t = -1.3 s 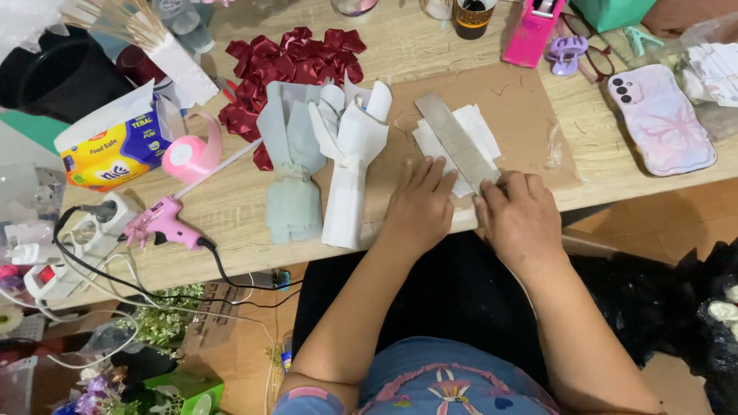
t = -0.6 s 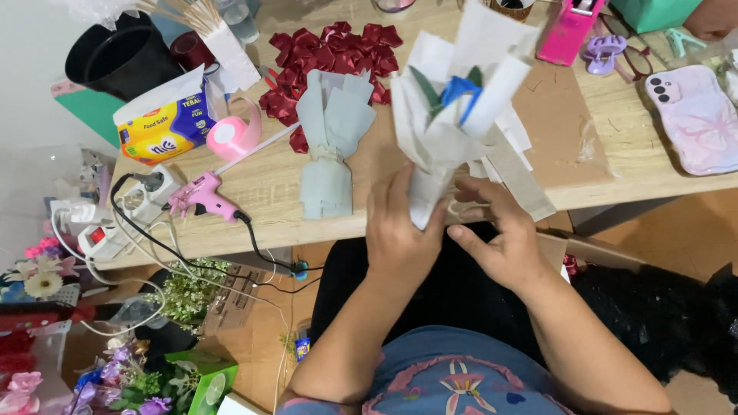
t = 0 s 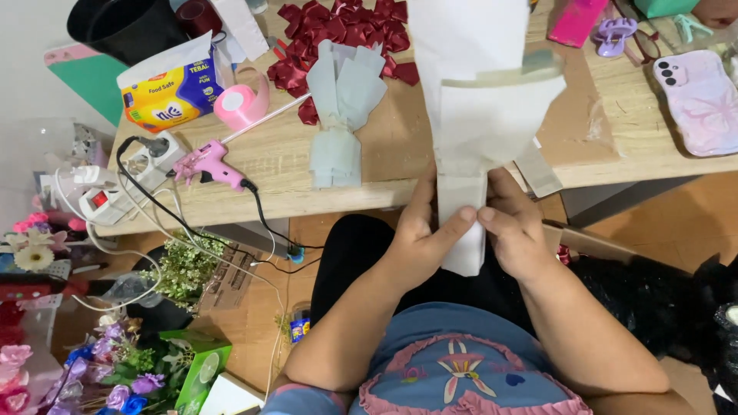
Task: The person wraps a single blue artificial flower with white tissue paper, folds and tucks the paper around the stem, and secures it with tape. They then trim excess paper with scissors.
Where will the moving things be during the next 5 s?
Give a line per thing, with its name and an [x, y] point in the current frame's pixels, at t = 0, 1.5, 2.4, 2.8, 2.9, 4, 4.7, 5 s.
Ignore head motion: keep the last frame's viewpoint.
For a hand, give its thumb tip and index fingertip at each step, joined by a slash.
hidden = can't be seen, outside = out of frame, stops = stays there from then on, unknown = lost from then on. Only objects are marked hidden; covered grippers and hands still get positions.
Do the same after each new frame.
blue rose bouquet in white paper: [470, 138] [473, 147] [498, 144] [494, 142] [497, 141] [484, 153] [489, 156] [499, 146]
folded white wrapping paper piece: [496, 118] [456, 121] [516, 164] [521, 160] [528, 162] [462, 152] [461, 171] [468, 183]
left hand: [473, 206]/[448, 142] [444, 208]/[466, 173] [489, 221]/[447, 152] [483, 221]/[438, 155] [483, 220]/[439, 155] [471, 218]/[455, 165] [455, 197]/[460, 157] [458, 201]/[453, 157]
right hand: [483, 207]/[471, 162] [498, 197]/[510, 172] [493, 214]/[506, 196] [485, 204]/[496, 198] [491, 198]/[494, 187] [507, 203]/[547, 177] [490, 199]/[508, 209] [497, 186]/[496, 183]

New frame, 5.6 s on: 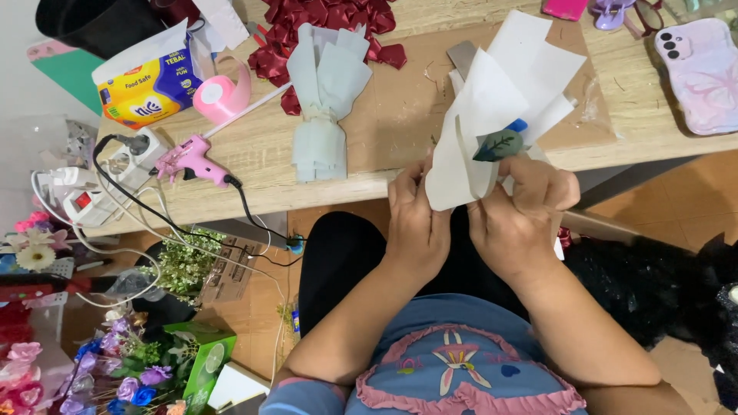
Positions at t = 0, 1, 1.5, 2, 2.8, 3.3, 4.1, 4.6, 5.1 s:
blue rose bouquet in white paper: [487, 133] [433, 139] [424, 136] [411, 138] [389, 172] [379, 177] [426, 158] [442, 161] [452, 158]
folded white wrapping paper piece: [455, 173] [405, 154] [396, 177] [391, 185] [399, 203] [390, 211] [394, 192] [419, 188] [442, 194]
left hand: [440, 194]/[429, 154] [406, 181]/[427, 179] [421, 184]/[434, 154] [428, 189]/[427, 153] [375, 179]/[367, 182] [364, 184]/[357, 181] [442, 206]/[403, 151] [442, 218]/[392, 155] [449, 222]/[404, 153]
right hand: [477, 181]/[486, 192] [446, 202]/[480, 163] [450, 198]/[465, 167] [446, 201]/[470, 174] [448, 209]/[457, 187] [442, 221]/[451, 193] [455, 199]/[459, 185] [463, 192]/[457, 188] [466, 195]/[468, 206]

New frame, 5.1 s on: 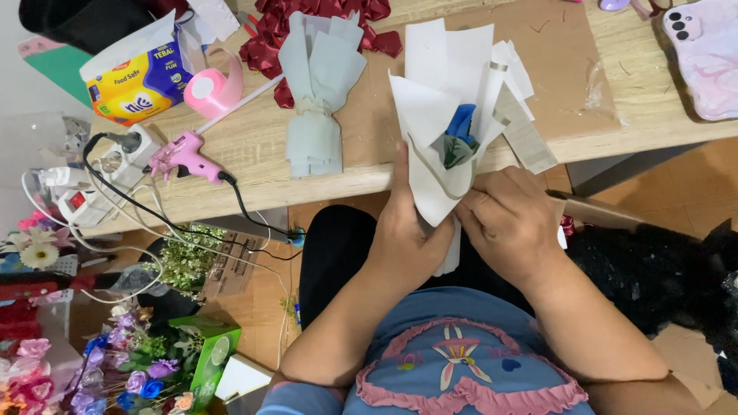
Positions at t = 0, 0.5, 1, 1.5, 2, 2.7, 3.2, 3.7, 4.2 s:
blue rose bouquet in white paper: [446, 150] [458, 156] [462, 141] [459, 116] [475, 116] [489, 116] [497, 109] stops
folded white wrapping paper piece: [436, 187] [435, 173] [504, 135] [468, 118] [431, 100] [444, 111] [460, 117] [475, 115] [480, 115]
left hand: [444, 215]/[396, 146] [440, 210]/[388, 152] [468, 218]/[452, 165] [459, 209]/[415, 145] [455, 211]/[425, 151] [449, 204]/[432, 159] [433, 194]/[442, 164] [417, 189]/[446, 162] [421, 192]/[452, 165]
right hand: [461, 187]/[463, 199] [456, 190]/[457, 193] [492, 171]/[485, 162] [482, 182]/[498, 164] [474, 180]/[475, 161] [464, 192]/[476, 176] [478, 190]/[494, 180] [479, 183]/[485, 179] [485, 185]/[493, 175]

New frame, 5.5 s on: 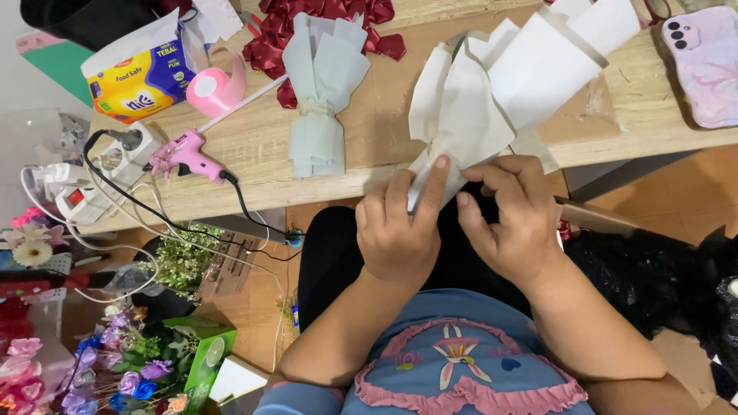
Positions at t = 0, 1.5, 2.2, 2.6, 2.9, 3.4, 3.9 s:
blue rose bouquet in white paper: [490, 110] [464, 111] [469, 118] [459, 111] [459, 109] [457, 123] [453, 112]
folded white wrapping paper piece: [470, 115] [418, 113] [436, 105] [462, 108] [475, 129] [482, 113] [488, 120]
strip of clear tape: hidden hidden hidden [446, 189] [443, 184] [471, 175] [470, 183]
left hand: [415, 183]/[447, 159] [417, 168]/[394, 140] [447, 193]/[428, 147] [441, 188]/[412, 139] [428, 190]/[400, 145] [442, 187]/[427, 151] [433, 179]/[396, 133]
right hand: [466, 189]/[469, 170] [462, 190]/[456, 202] [484, 183]/[478, 189] [457, 208]/[455, 218] [458, 220]/[453, 230] [497, 207]/[491, 216] [495, 218]/[493, 226]

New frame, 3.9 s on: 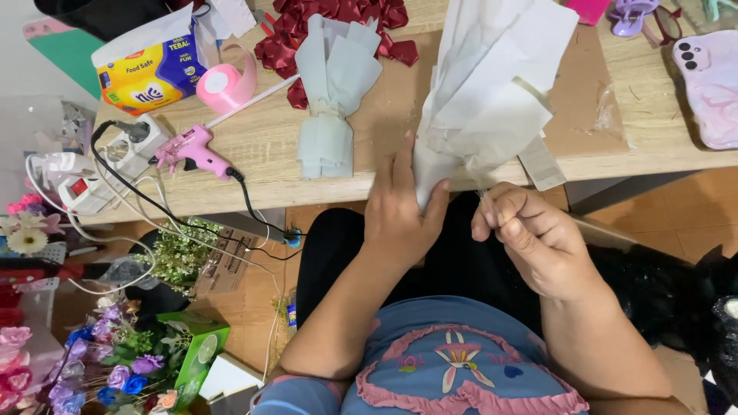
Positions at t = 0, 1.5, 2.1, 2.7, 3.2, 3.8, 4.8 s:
blue rose bouquet in white paper: [467, 115] [372, 95] [377, 95] [403, 101] [446, 109] [492, 126] [494, 126]
folded white wrapping paper piece: [502, 124] [367, 60] [381, 62] [407, 73] [460, 92] [537, 139] [556, 176]
strip of clear tape: [482, 187] [550, 201] [584, 145] [615, 94] stops
left hand: [443, 182]/[408, 134] [374, 149]/[364, 121] [381, 158]/[359, 128] [401, 165]/[379, 134] [438, 181]/[409, 141] [477, 212]/[441, 163] [472, 220]/[431, 165]
right hand: [506, 223]/[503, 231] [609, 177]/[613, 181] [656, 83]/[677, 74] [617, 128]/[605, 139] [530, 160]/[547, 135] [490, 184]/[505, 167] [492, 191]/[504, 177]

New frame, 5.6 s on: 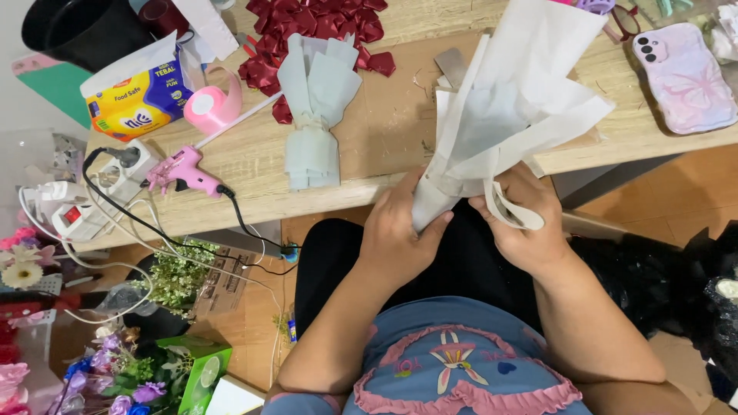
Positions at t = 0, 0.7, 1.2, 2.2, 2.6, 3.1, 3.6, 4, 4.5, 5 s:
blue rose bouquet in white paper: [484, 127] [492, 134] [498, 142] [447, 120] [430, 114] [418, 132] [351, 113] [363, 94] [374, 114] [374, 114]
folded white wrapping paper piece: [510, 205] [506, 209] [505, 220] [494, 174] [497, 184] [520, 167] [590, 162] [540, 147] [443, 157] [431, 152]
left hand: [447, 215]/[420, 170] [445, 216]/[428, 169] [431, 205]/[430, 169] [432, 194]/[394, 151] [421, 183]/[382, 145] [430, 212]/[417, 176] [389, 170]/[358, 151] [389, 141]/[333, 105] [435, 182]/[440, 192] [423, 164]/[434, 182]
right hand: [469, 191]/[483, 201] [469, 193]/[481, 202] [467, 200]/[469, 207] [485, 194]/[489, 185] [484, 202]/[487, 197] [501, 195]/[508, 175] [546, 193]/[573, 162] [520, 187]/[524, 175] [475, 187]/[532, 119] [441, 204]/[445, 204]

